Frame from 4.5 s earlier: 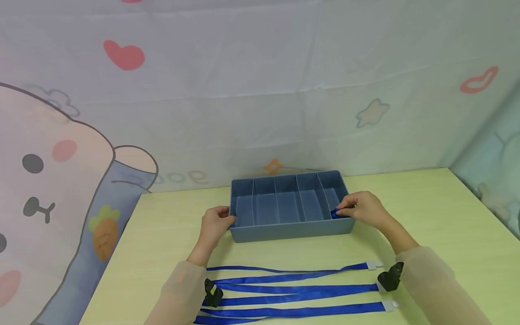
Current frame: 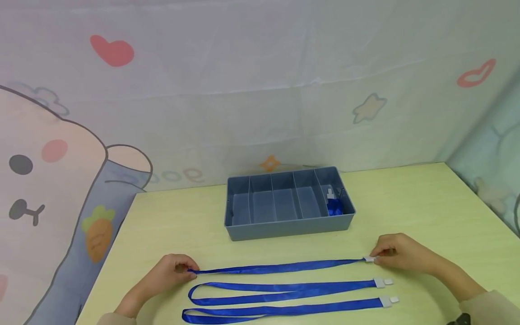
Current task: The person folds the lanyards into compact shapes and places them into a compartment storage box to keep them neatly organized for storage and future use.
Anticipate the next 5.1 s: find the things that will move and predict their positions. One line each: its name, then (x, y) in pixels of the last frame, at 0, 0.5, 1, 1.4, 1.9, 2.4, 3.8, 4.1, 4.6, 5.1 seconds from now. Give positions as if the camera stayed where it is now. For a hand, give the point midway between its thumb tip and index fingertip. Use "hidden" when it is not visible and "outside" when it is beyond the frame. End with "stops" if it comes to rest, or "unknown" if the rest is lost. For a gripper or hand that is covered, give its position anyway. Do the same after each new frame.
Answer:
blue lanyard with white clip: (283, 267) (286, 254) (289, 240) (289, 236) (292, 232) (299, 227) (309, 219) (312, 224) (311, 228) (311, 235)
left hand: (201, 265) (200, 258) (198, 250) (197, 246) (198, 239) (202, 232) (210, 216) (214, 214) (226, 210) (241, 207)
right hand: (363, 254) (367, 239) (375, 222) (379, 217) (381, 214) (390, 210) (404, 191) (401, 188) (392, 186) (376, 186)

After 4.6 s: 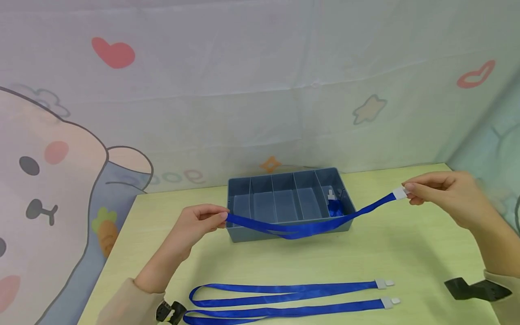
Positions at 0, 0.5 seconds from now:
left hand: (227, 211) (242, 208)
right hand: (393, 187) (377, 186)

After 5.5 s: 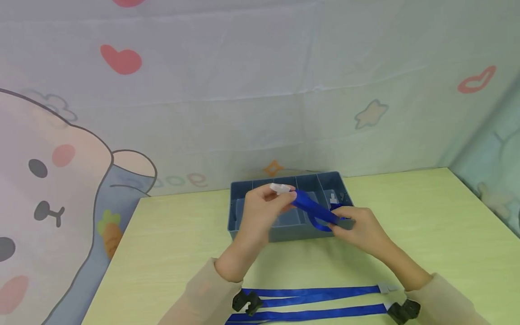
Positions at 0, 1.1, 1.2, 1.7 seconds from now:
left hand: (291, 190) (266, 199) (268, 201) (267, 206)
right hand: (323, 221) (356, 204) (357, 203) (360, 206)

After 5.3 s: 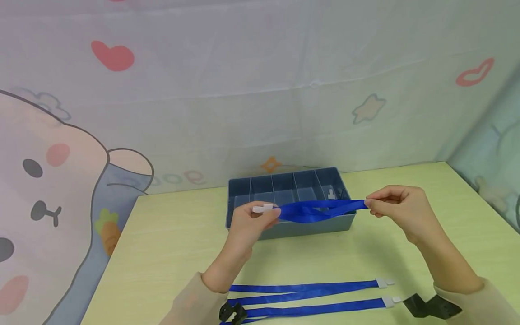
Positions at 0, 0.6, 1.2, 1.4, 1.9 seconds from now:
left hand: (275, 208) (272, 206) (295, 207) (300, 208) (311, 209)
right hand: (357, 200) (359, 199) (342, 203) (335, 204) (320, 208)

